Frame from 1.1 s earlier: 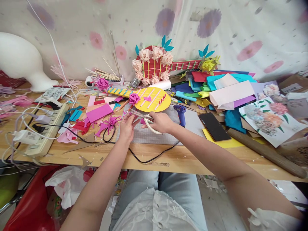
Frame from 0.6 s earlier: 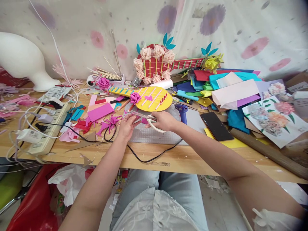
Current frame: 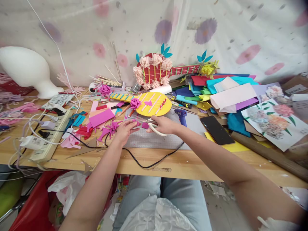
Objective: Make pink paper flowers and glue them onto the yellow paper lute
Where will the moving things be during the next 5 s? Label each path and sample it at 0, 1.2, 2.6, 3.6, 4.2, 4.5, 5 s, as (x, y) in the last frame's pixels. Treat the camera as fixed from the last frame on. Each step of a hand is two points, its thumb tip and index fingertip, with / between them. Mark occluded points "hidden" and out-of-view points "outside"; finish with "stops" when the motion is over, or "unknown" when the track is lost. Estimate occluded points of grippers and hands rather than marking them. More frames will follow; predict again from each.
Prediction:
white-handled scissors: (151, 124) (151, 127) (144, 122) (149, 115) (154, 122) stops
small pink paper strip: (136, 124) (137, 125) (130, 126) (141, 124) (140, 121) stops
right hand: (146, 131)/(153, 126) (147, 135)/(152, 128) (136, 129)/(143, 126) (138, 122)/(146, 118) (152, 131)/(157, 124) stops

